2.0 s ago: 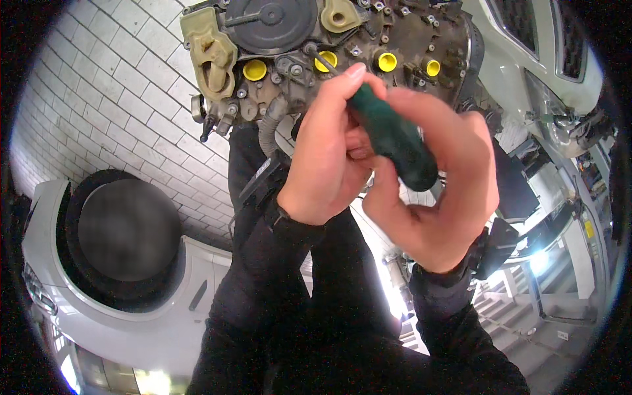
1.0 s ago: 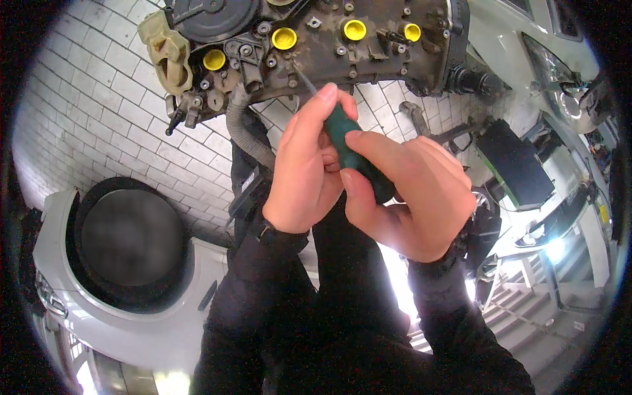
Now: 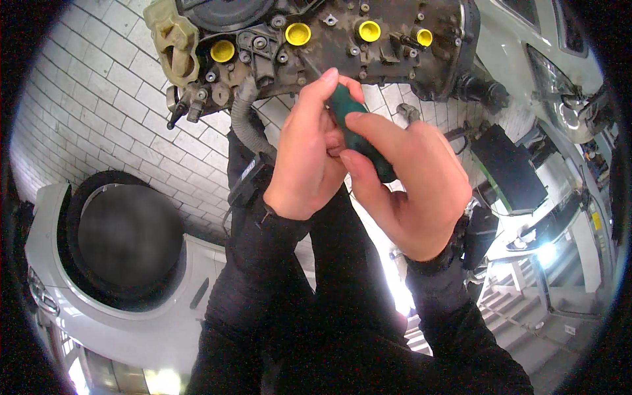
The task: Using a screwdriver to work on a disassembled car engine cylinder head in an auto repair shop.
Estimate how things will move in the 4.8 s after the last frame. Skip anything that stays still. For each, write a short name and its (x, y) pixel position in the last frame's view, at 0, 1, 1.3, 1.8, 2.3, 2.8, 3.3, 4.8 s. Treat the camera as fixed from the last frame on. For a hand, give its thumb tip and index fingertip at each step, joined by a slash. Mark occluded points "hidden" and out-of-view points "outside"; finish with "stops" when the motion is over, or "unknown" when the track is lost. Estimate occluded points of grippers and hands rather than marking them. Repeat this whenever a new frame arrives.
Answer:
green-handled screwdriver: (347, 111) (352, 147) (351, 144) (344, 138) (345, 137) (414, 111) (423, 108) (426, 102)
left hand: (325, 72)/(352, 96) (339, 109)/(357, 134) (336, 106)/(354, 131) (332, 102)/(350, 124) (334, 102)/(352, 123) (406, 68)/(416, 94) (405, 72)/(419, 94) (408, 64)/(424, 87)
right hand: (363, 155)/(363, 124) (367, 185)/(370, 163) (360, 183)/(365, 159) (355, 175)/(355, 147) (369, 178)/(368, 150) (425, 140)/(443, 116) (437, 137)/(449, 114) (452, 132)/(464, 98)

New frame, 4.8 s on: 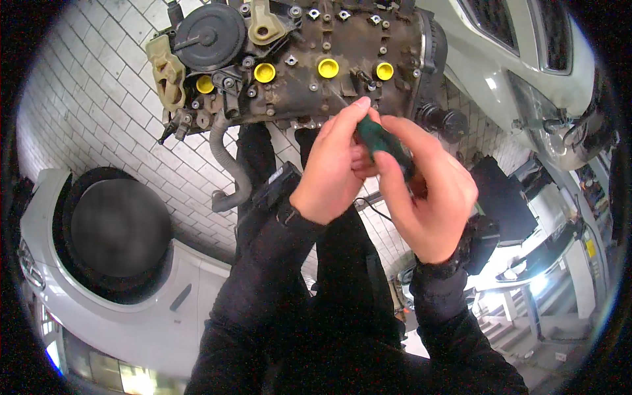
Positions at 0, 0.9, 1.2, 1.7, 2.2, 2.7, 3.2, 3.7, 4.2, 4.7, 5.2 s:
green-handled screwdriver: (371, 133) (381, 91) (377, 92) (380, 88) (396, 59) (388, 53) (382, 52) (381, 56) (359, 49) (351, 37) (350, 47)
left hand: (362, 98)/(377, 119) (364, 60)/(384, 82) (368, 58)/(385, 80) (362, 56)/(382, 77) (382, 29)/(396, 53) (372, 28)/(390, 52) (367, 22)/(387, 47) (361, 17)/(381, 47) (341, 16)/(365, 45) (326, 6)/(361, 31) (330, 13)/(359, 36)
right hand: (393, 160)/(401, 128) (395, 123)/(402, 92) (393, 132)/(402, 88) (394, 130)/(405, 76) (415, 95)/(426, 65) (413, 75)/(422, 46) (400, 92)/(415, 38) (418, 109)/(425, 54) (377, 91)/(393, 39) (363, 75)/outside (366, 93)/(370, 18)

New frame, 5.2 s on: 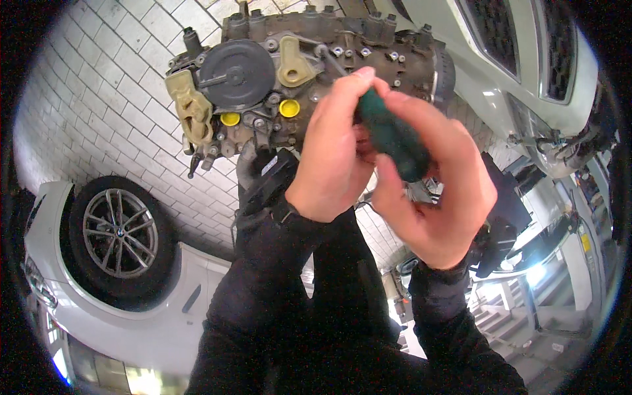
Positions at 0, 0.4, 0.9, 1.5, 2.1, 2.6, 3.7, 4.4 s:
green-handled screwdriver: (376, 113) (451, 129) (455, 111) (455, 113) (446, 148) (437, 139) (438, 179) (423, 168)
left hand: (355, 66)/(380, 91) (445, 93)/(452, 116) (449, 83)/(452, 103) (441, 77)/(448, 99) (439, 115)/(445, 136) (430, 107)/(436, 126) (436, 149)/(438, 171) (421, 137)/(424, 155)
right hand: (388, 158)/(404, 106) (462, 156)/(479, 133) (470, 132)/(481, 115) (465, 137)/(489, 105) (453, 171)/(467, 149) (451, 162)/(464, 138) (443, 204)/(454, 187) (427, 194)/(441, 177)

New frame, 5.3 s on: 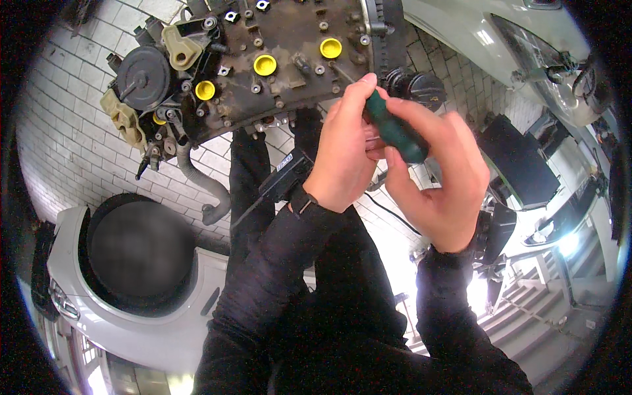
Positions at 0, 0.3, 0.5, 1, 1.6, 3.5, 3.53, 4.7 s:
green-handled screwdriver: (381, 114) (384, 149) (381, 142) (384, 137) (379, 140) (387, 118) (386, 116) (379, 64)
left hand: (364, 81)/(383, 102) (376, 113)/(388, 137) (372, 107)/(383, 130) (371, 102)/(387, 123) (367, 104)/(384, 125) (374, 75)/(390, 101) (379, 74)/(395, 101) (356, 27)/(381, 49)
right hand: (406, 151)/(402, 113) (395, 180)/(400, 155) (391, 172)/(397, 145) (402, 170)/(403, 127) (395, 175)/(393, 129) (411, 159)/(403, 105) (413, 158)/(408, 103) (418, 104)/(407, 39)

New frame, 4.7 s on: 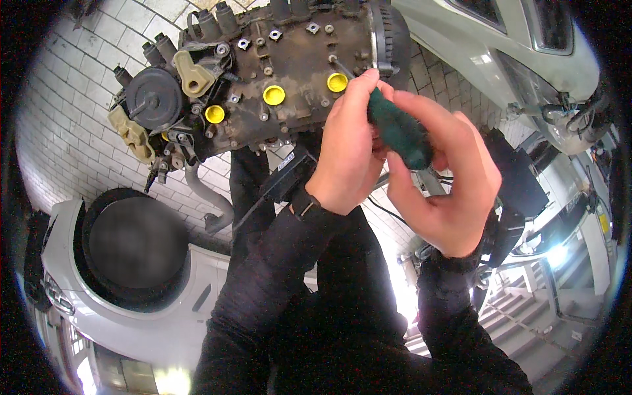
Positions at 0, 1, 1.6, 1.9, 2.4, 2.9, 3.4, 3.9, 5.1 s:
green-handled screwdriver: (384, 114) (391, 76) (332, 98) (312, 94) (309, 91) (321, 126) (317, 124) (313, 121) (319, 189)
left hand: (367, 68)/(388, 92) (374, 34)/(397, 63) (318, 46)/(343, 79) (304, 49)/(324, 74) (300, 48)/(322, 72) (309, 86)/(333, 108) (308, 86)/(331, 106) (301, 80)/(326, 98) (315, 153)/(331, 175)
right hand: (414, 155)/(414, 104) (415, 112)/(428, 66) (360, 140)/(352, 103) (325, 133)/(321, 92) (325, 124)/(311, 66) (335, 156)/(325, 125) (331, 158)/(327, 126) (325, 155)/(313, 116) (327, 214)/(323, 199)

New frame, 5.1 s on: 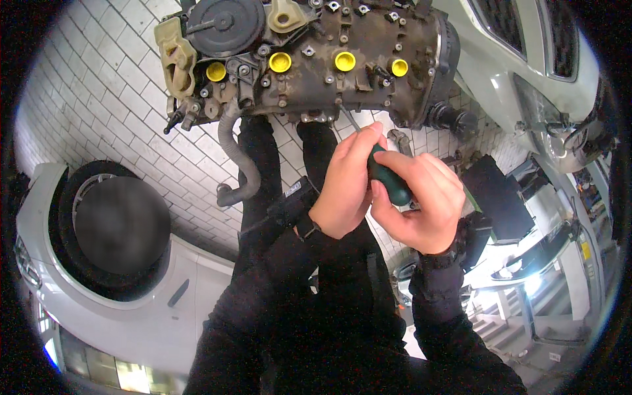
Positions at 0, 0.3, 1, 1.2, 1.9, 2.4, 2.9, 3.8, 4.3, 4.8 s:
green-handled screwdriver: (375, 158) (375, 154) (341, 163) (321, 160) (317, 159) (312, 160) (318, 159) (325, 129) (317, 127) (321, 142)
left hand: (373, 123)/(383, 149) (370, 123)/(381, 143) (336, 127)/(351, 148) (312, 124)/(330, 145) (311, 123)/(329, 144) (304, 121)/(321, 142) (311, 118)/(328, 142) (314, 88)/(332, 113) (311, 87)/(332, 112) (318, 98)/(336, 127)
right hand: (383, 184)/(390, 162) (378, 182)/(389, 151) (354, 198)/(354, 168) (334, 195)/(332, 164) (327, 191)/(326, 163) (325, 190)/(314, 159) (329, 195)/(323, 171) (341, 167)/(336, 137) (332, 172)/(322, 138) (343, 190)/(318, 163)

